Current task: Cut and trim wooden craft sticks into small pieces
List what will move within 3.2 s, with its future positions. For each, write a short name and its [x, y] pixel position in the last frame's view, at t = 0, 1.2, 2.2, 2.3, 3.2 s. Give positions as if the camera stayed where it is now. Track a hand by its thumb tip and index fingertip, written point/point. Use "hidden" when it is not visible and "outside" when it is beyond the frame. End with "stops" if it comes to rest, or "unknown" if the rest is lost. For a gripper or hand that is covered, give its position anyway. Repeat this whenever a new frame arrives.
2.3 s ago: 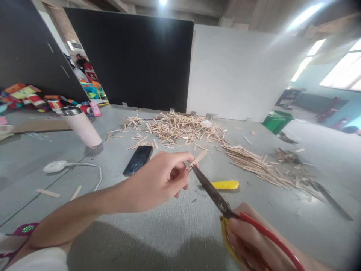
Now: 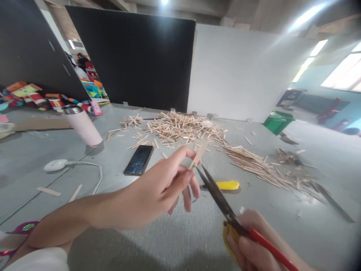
red and yellow scissors: [234, 222] [231, 176] [244, 173] stops
wooden craft stick: [198, 156] [199, 176] [205, 190] [206, 185] [187, 171]
wooden craft stick: [156, 143] [156, 143] [156, 143] [156, 143] [180, 159]
left hand: [199, 169]/[199, 170] [206, 178]/[197, 179] [203, 190]/[204, 193] [199, 182]/[199, 177] [180, 162]/[178, 159]
right hand: [238, 237]/[241, 259] [231, 181]/[227, 180] [208, 193]/[206, 195] [211, 188]/[211, 192] [192, 174]/[190, 170]

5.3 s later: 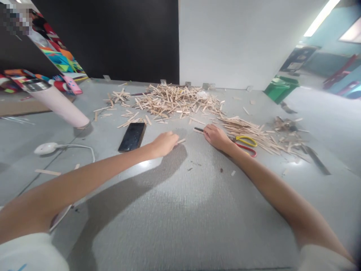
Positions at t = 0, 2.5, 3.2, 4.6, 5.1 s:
yellow utility knife: [232, 148] [232, 148] [232, 148] [239, 155] [220, 163]
wooden craft stick: [180, 142] [188, 132] hidden [188, 145] [190, 148]
left hand: [178, 148]/[177, 143] [185, 143]/[185, 138] [182, 127]/[181, 120] [194, 153]/[195, 151] [198, 157]/[195, 157]

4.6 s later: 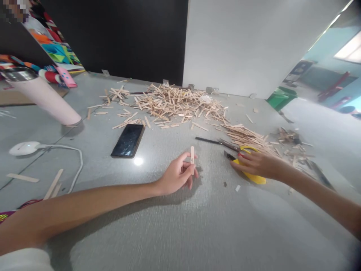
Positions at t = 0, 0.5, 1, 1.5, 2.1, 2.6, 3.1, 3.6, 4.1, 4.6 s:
yellow utility knife: [247, 170] [235, 187] [232, 184] [230, 185] [229, 183] [230, 184] [229, 183] [228, 183] [229, 187] [228, 189]
left hand: [198, 164]/[198, 161] [201, 169]/[198, 168] [200, 169]/[201, 169] [199, 169]/[198, 170] [199, 170]/[195, 170] [200, 169]/[200, 167] [199, 168]/[200, 168] [200, 170]/[199, 169] [196, 174]/[196, 171] [197, 175]/[197, 171]
right hand: [246, 160]/[234, 164] [211, 173]/[209, 168] [208, 172]/[203, 168] [206, 172]/[200, 168] [205, 169]/[198, 167] [206, 171]/[199, 167] [205, 171]/[199, 166] [205, 171]/[198, 166] [205, 173]/[199, 168] [204, 173]/[199, 171]

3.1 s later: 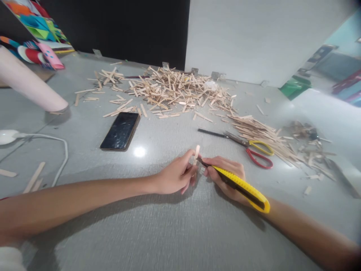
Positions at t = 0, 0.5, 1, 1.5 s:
yellow utility knife: [238, 186] [237, 185] [237, 191] [237, 194]
left hand: [201, 165]/[202, 164] [202, 168]/[201, 166] [198, 171]/[198, 169] [198, 173]/[199, 169]

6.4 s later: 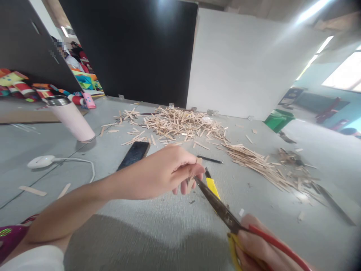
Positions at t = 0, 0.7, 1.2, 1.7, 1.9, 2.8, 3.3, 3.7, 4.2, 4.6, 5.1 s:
red and yellow scissors: [232, 222] [224, 221] [221, 214] [227, 209] [227, 208] [224, 216] [222, 212] [222, 205] [229, 195] [225, 210] [223, 208]
wooden craft stick: [195, 174] hidden hidden [188, 169] [184, 165] [182, 180] [182, 181] [184, 175] [184, 163] [186, 176] [184, 179]
left hand: [207, 168]/[198, 187] [207, 176]/[185, 192] [200, 177]/[184, 188] [203, 167]/[205, 177] [202, 156]/[199, 170] [207, 169]/[199, 185] [206, 171]/[198, 187] [203, 165]/[198, 179] [201, 153]/[195, 166] [208, 162]/[199, 179] [206, 169]/[197, 184]
right hand: [234, 232]/[243, 260] [222, 231]/[230, 248] [214, 221]/[245, 252] [231, 206]/[248, 245] [229, 206]/[246, 246] [235, 227]/[243, 261] [218, 215]/[256, 258] [221, 204]/[244, 240] [231, 195]/[239, 231] [226, 212]/[241, 252] [218, 211]/[245, 244]

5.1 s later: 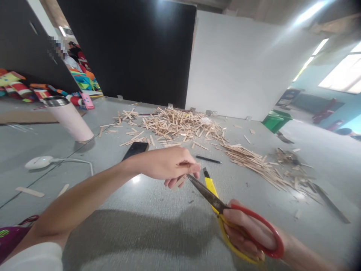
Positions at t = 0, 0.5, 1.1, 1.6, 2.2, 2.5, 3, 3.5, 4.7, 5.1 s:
red and yellow scissors: [221, 207] [230, 186] [229, 177] stops
yellow utility knife: [211, 187] [211, 187] [217, 199] [218, 190] [219, 181] [219, 185] [218, 188] [219, 189] [220, 194] [224, 191]
wooden craft stick: [182, 178] [183, 129] [197, 164] [202, 187] [207, 167] [194, 172] stops
left hand: [204, 168]/[196, 184] [187, 136]/[180, 143] [195, 166]/[195, 174] [202, 187]/[201, 197] [197, 191]/[197, 192] [196, 182]/[198, 182] [199, 185]/[200, 184] [199, 185]/[199, 185] [197, 180]/[199, 184] [197, 179]/[198, 182]
right hand: [216, 209]/[242, 242] [222, 186]/[241, 198] [215, 190]/[205, 190] [206, 186]/[207, 184] [213, 183]/[214, 174] [211, 188]/[209, 183] [208, 193]/[206, 184] [207, 192]/[205, 184] [204, 194]/[203, 187] [205, 190]/[203, 183]

